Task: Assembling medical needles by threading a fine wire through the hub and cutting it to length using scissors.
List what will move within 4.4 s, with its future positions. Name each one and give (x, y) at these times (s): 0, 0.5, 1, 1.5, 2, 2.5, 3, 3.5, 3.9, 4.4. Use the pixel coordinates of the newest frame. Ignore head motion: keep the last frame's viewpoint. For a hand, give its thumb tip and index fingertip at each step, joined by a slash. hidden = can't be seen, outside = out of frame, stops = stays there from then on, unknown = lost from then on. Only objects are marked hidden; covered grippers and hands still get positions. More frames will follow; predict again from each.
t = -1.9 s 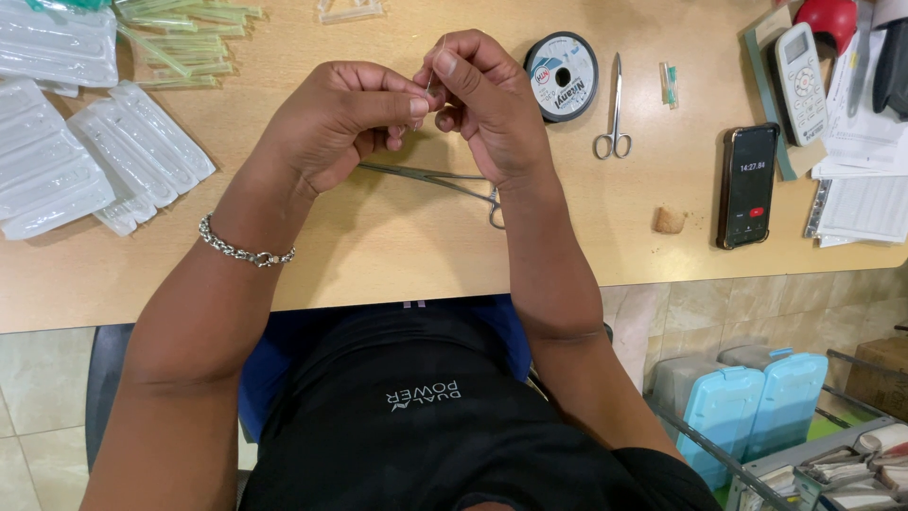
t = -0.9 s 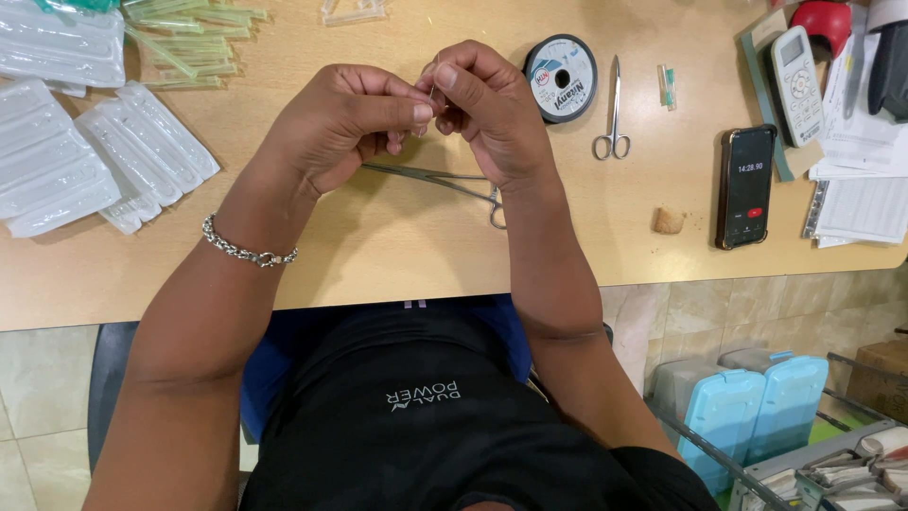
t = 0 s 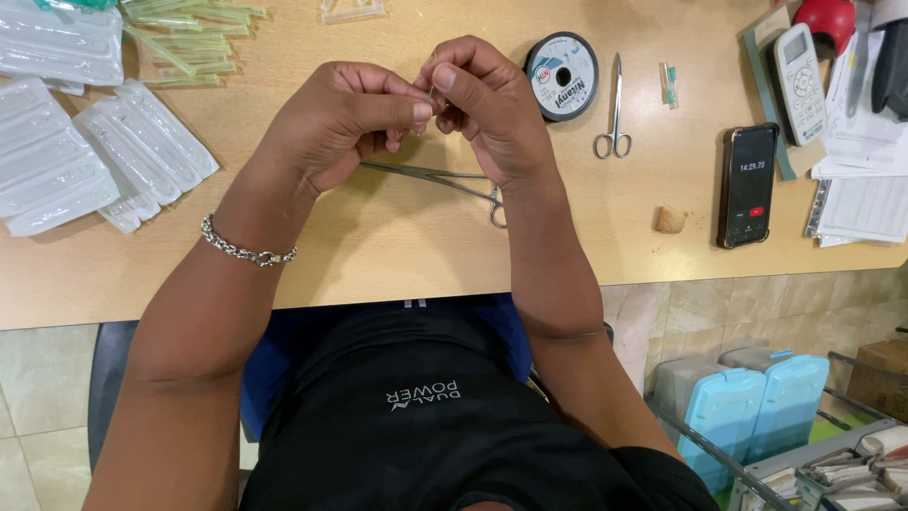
steel locking forceps: (437, 176) (437, 176) (437, 176) (437, 176) (437, 176) (437, 176) (442, 177) (445, 181) (446, 193) (471, 171)
left hand: (431, 111)/(424, 112) (432, 111)/(424, 112) (431, 111)/(423, 112) (431, 110)/(424, 111) (431, 115)/(430, 109) (431, 120)/(430, 114) (432, 111)/(429, 106) (432, 109)/(429, 101) (433, 109)/(430, 103) (427, 98)/(425, 91)
right hand: (438, 72)/(434, 81) (436, 72)/(437, 83) (436, 73)/(435, 83) (438, 68)/(436, 80) (473, 55)/(456, 57) (440, 78)/(436, 83) (494, 208)/(487, 160) (516, 224)/(506, 184) (523, 231)/(508, 185) (485, 258)/(501, 217)

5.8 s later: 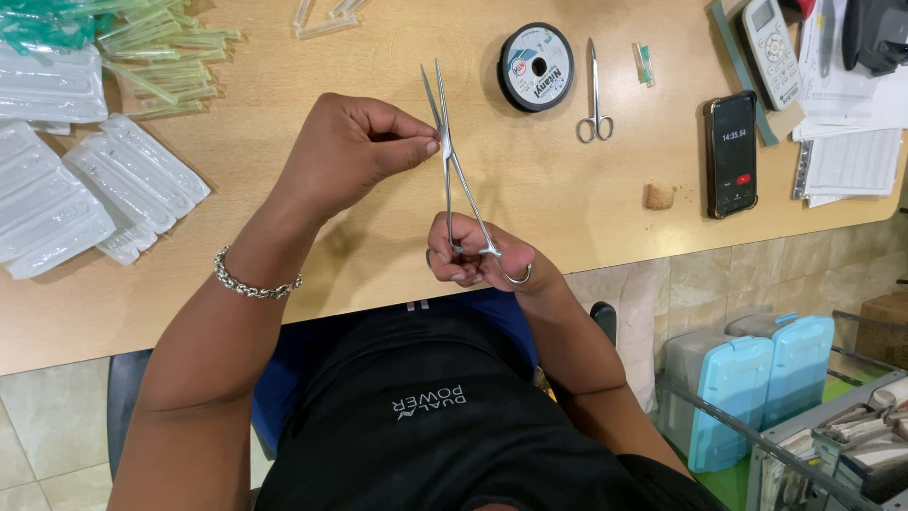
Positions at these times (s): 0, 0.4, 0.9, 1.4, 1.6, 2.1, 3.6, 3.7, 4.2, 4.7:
steel locking forceps: (450, 160) (452, 162) (453, 163) (453, 162) (460, 156) (454, 161) (452, 161) (452, 160) (457, 157) (464, 191)
fine needle with clear thread: (438, 138) (436, 136) (438, 137) (438, 136) (439, 128) (418, 98) (435, 127) (435, 126) (441, 126) (429, 128)
left hand: (436, 147)/(437, 140) (435, 148)/(436, 140) (436, 148)/(437, 140) (434, 145)/(437, 137) (431, 135)/(436, 130) (418, 117)/(415, 107) (435, 138)/(431, 131) (436, 139)/(430, 130) (436, 140)/(434, 131) (426, 135)/(427, 127)
right hand: (528, 250)/(452, 260) (530, 252)/(462, 265) (479, 262)/(477, 270) (514, 245)/(470, 265) (537, 242)/(459, 262) (536, 248)/(456, 273) (527, 240)/(467, 267) (517, 245)/(468, 268) (544, 238)/(458, 265) (505, 303)/(494, 280)

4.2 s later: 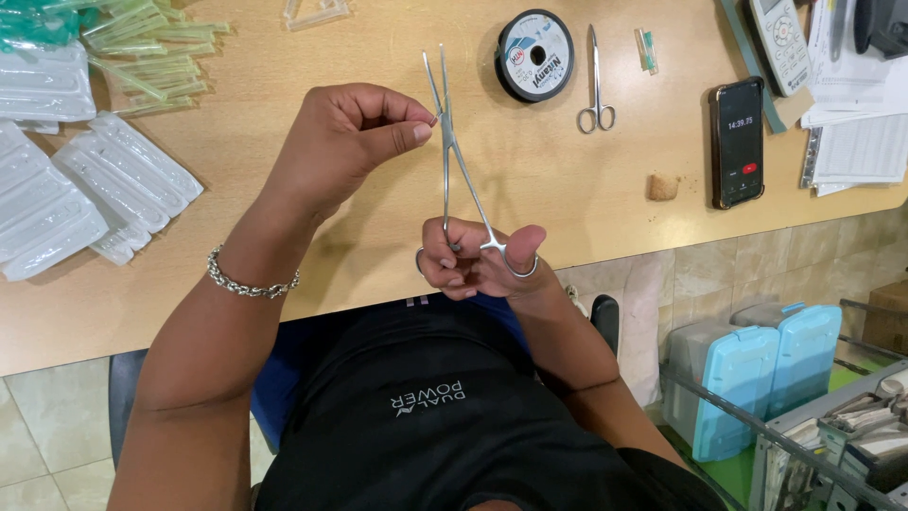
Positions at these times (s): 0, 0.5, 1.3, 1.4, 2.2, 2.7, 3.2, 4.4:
steel locking forceps: (451, 149) (460, 184) (468, 197) (469, 197) (470, 199) (468, 197) (474, 196) (458, 176)
fine needle with clear thread: (436, 118) (423, 119) (426, 134) (427, 134) (429, 137) (428, 138) (429, 136) (409, 95)
left hand: (430, 132)/(429, 122) (420, 127)/(421, 119) (422, 144)/(421, 133) (423, 144)/(422, 133) (423, 148)/(424, 134) (422, 148)/(425, 135) (423, 147)/(425, 134) (400, 110)/(407, 103)
right hand: (541, 232)/(455, 260) (503, 298)/(492, 275) (477, 286)/(503, 275) (482, 291)/(509, 274) (480, 295)/(505, 277) (479, 294)/(505, 276) (487, 304)/(500, 269) (419, 68)/(415, 77)

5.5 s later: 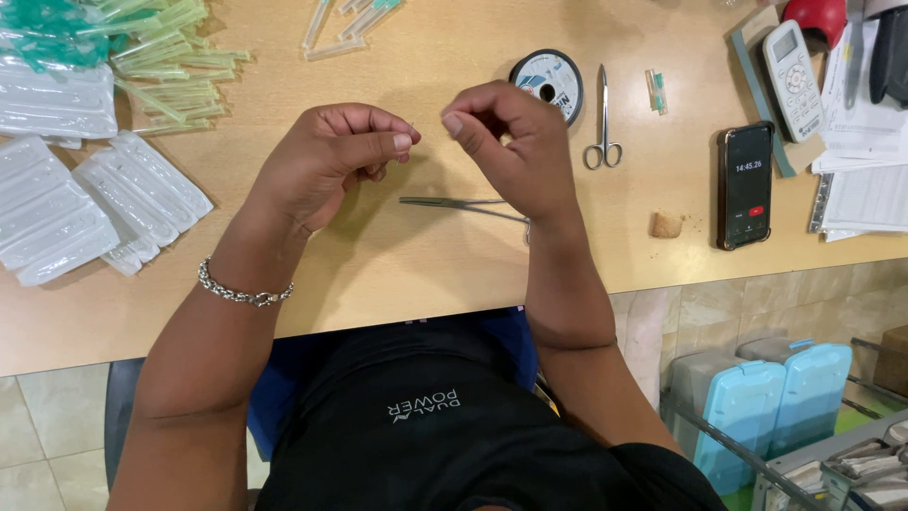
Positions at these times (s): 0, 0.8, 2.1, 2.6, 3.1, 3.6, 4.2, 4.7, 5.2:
steel locking forceps: (465, 206) (465, 206) (465, 206) (465, 206) (465, 206) (465, 206) (468, 222) (512, 218) (442, 187)
fine needle with clear thread: (423, 131) (425, 171) (425, 174) (424, 176) (417, 156) (412, 145) (401, 136) (406, 141) (440, 171)
left hand: (410, 143)/(413, 138) (419, 173)/(428, 163) (418, 191)/(429, 181) (418, 190)/(426, 179) (411, 163)/(412, 148) (411, 145)/(409, 134) (407, 137)/(403, 128) (413, 143)/(405, 131) (431, 185)/(432, 169)
right hand: (447, 116)/(448, 121) (435, 154)/(428, 136) (433, 167)/(434, 172) (429, 167)/(431, 174) (504, 155)/(528, 125) (549, 238)/(543, 198) (546, 243)/(528, 198) (487, 296)/(502, 254) (521, 310)/(431, 284)

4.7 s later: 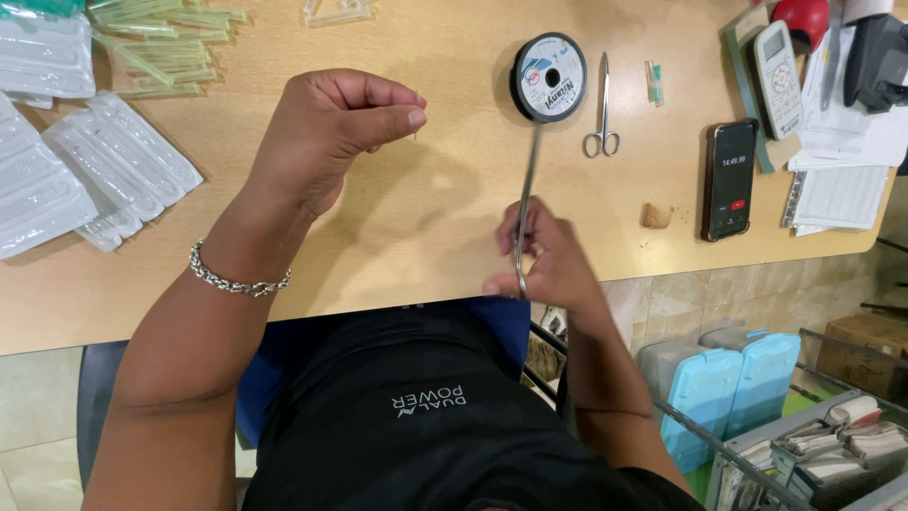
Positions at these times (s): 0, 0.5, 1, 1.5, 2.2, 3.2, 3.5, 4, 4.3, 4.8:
steel locking forceps: (526, 202) (460, 165) (453, 171) (451, 175) (458, 176) (454, 177) (451, 178) (453, 179) (506, 179) (442, 199)
fine needle with clear thread: (417, 119) (450, 152) (448, 154) (445, 156) (446, 153) (444, 150) (439, 149) (441, 150) (430, 134) (428, 116)
left hand: (425, 121)/(416, 109) (441, 166)/(442, 149) (432, 166)/(441, 150) (437, 157)/(439, 153) (438, 156)/(443, 151) (437, 156)/(441, 153) (431, 155)/(437, 149) (433, 155)/(439, 152) (433, 142)/(438, 130) (425, 131)/(429, 110)
right hand: (490, 282)/(504, 239) (530, 295)/(434, 269) (531, 296)/(441, 278) (507, 284)/(466, 286) (512, 276)/(472, 287) (527, 267)/(457, 286) (517, 266)/(462, 285) (518, 264)/(460, 286) (465, 276)/(477, 244) (500, 243)/(495, 207)

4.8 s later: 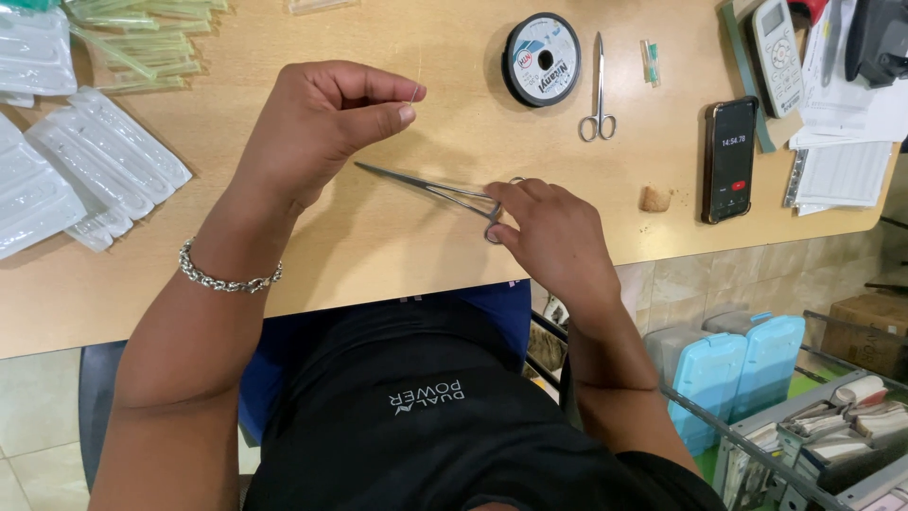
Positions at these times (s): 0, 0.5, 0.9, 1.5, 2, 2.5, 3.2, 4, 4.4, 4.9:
fine needle with clear thread: (417, 98) (425, 116) (433, 115) (432, 134) (417, 111) (421, 104) (465, 88) (432, 97) (464, 89) (433, 94)
left hand: (414, 114)/(417, 93) (422, 130)/(428, 115) (426, 132)/(432, 122) (429, 140)/(432, 132) (406, 100)/(420, 83) (407, 103)/(416, 63) (432, 133)/(443, 100) (411, 80)/(407, 40) (429, 128)/(434, 101) (416, 96)/(430, 72)
right hand: (496, 229)/(490, 192) (431, 99)/(430, 100) (433, 90)/(435, 104) (440, 90)/(428, 95) (424, 116)/(423, 119) (429, 114)/(427, 112) (466, 89)/(459, 82) (438, 106)/(438, 104) (476, 87)/(467, 90) (444, 108)/(440, 111)

